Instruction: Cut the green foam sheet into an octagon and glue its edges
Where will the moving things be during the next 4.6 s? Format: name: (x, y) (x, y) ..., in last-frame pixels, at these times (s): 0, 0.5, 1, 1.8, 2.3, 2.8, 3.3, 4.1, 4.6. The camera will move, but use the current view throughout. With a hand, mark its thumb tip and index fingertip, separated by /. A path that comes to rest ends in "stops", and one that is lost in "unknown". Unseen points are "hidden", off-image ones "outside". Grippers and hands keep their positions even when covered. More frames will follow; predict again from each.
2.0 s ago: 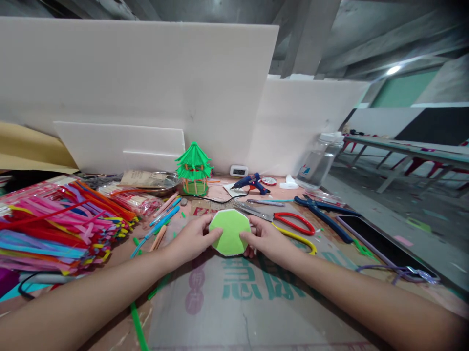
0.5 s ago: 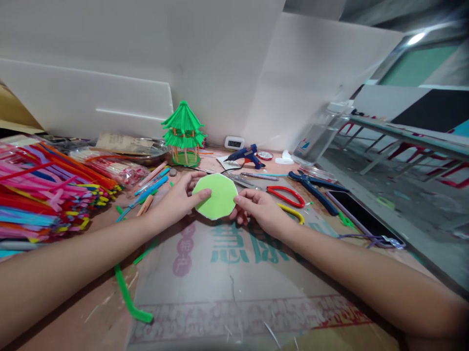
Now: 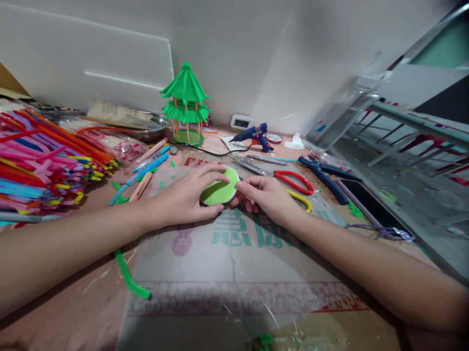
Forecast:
left hand: (221, 207)/(231, 184) (223, 203)/(228, 185) (221, 201)/(228, 186) (220, 212)/(222, 199) stops
right hand: (233, 184)/(238, 196) (231, 186)/(235, 198) (230, 188)/(235, 198) (249, 191)/(258, 202) (266, 174)/(269, 180) (239, 212)/(222, 211) (242, 204)/(227, 204) (281, 164)/(280, 167) (254, 148)/(258, 145)

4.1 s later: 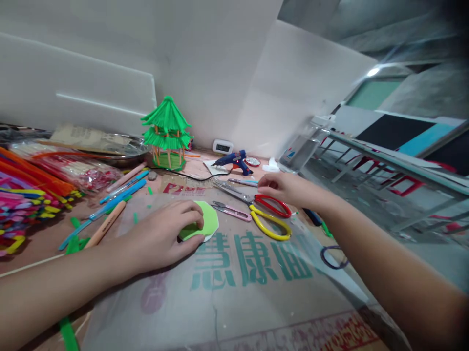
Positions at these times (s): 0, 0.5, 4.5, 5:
blue hot glue gun: (234, 159) (235, 161) (242, 229) (245, 227)
right hand: (259, 190)/(259, 191) (234, 171)/(238, 169) (236, 247)/(236, 233) (236, 246)/(237, 232)

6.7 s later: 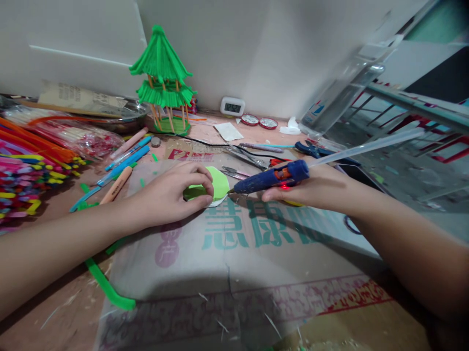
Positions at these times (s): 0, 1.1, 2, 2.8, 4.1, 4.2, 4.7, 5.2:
blue hot glue gun: hidden (312, 121) (253, 120) stops
pink thread snips: (238, 175) (238, 175) (238, 175) hidden (271, 208) (273, 216) (264, 211) (290, 168)
left hand: (212, 198)/(211, 197) (208, 195)/(214, 199) (197, 193)/(215, 193) (196, 198)/(216, 204) (203, 191)/(206, 186) (200, 189)/(207, 185) (199, 189)/(206, 184) (223, 208)/(218, 190)

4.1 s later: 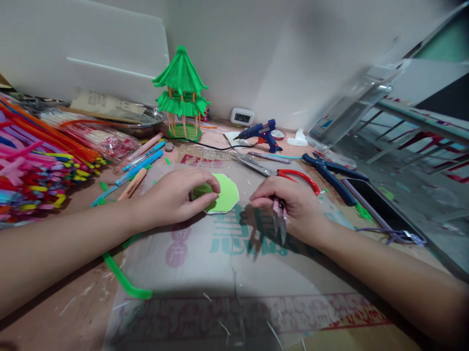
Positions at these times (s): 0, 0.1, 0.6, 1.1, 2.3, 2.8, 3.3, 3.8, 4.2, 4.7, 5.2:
pink thread snips: (280, 216) (282, 225) (274, 220) (296, 182) (250, 227) (246, 227) (246, 230) (246, 230) (244, 231) (241, 233) (262, 203)
left hand: (213, 196)/(216, 192) (210, 194)/(217, 191) (209, 194)/(216, 189) (233, 214)/(229, 196) (210, 205)/(218, 206) (207, 206)/(216, 213) (205, 205)/(212, 212) (203, 207)/(208, 216) (204, 207)/(212, 215) (203, 208)/(208, 206) (205, 203)/(201, 194)
right hand: (251, 203)/(254, 206) (251, 206)/(248, 209) (251, 208)/(246, 206) (259, 190)/(256, 196) (248, 214)/(226, 207) (246, 215)/(226, 212) (245, 215)/(226, 211) (246, 215)/(226, 209) (243, 216)/(223, 214) (239, 218)/(218, 212) (242, 204)/(243, 198)

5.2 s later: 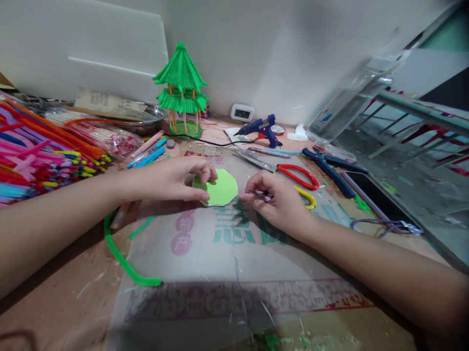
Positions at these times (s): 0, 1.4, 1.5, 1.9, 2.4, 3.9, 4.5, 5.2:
pink thread snips: (262, 196) (252, 202) (252, 202) (252, 203) (251, 204) (243, 216) (241, 221) (237, 225)
left hand: (207, 196)/(204, 188) (216, 203)/(208, 199) (216, 183)/(202, 183) (209, 163)/(194, 160) (205, 173)/(204, 176) (216, 196)/(226, 189) stops
right hand: (243, 196)/(244, 192) (252, 201)/(236, 198) (251, 202)/(235, 198) (250, 204)/(235, 199) (250, 205)/(233, 199) (248, 203)/(225, 199) (247, 207)/(225, 205) (240, 209)/(219, 206)

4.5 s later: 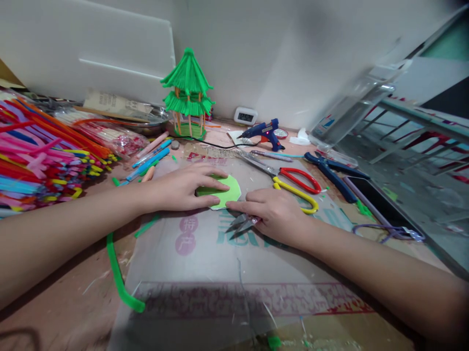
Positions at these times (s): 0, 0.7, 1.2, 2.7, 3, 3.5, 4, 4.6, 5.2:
pink thread snips: (244, 223) (240, 226) (260, 194) (253, 204) (254, 202) (256, 202) (246, 221) (242, 223) (251, 212)
right hand: (250, 209)/(228, 207) (243, 211)/(222, 207) (245, 195)/(248, 198) (252, 203)/(234, 202) (253, 200)/(237, 199) (253, 198)/(237, 197) (251, 209)/(231, 209) (244, 211)/(221, 205) (248, 206)/(228, 196)

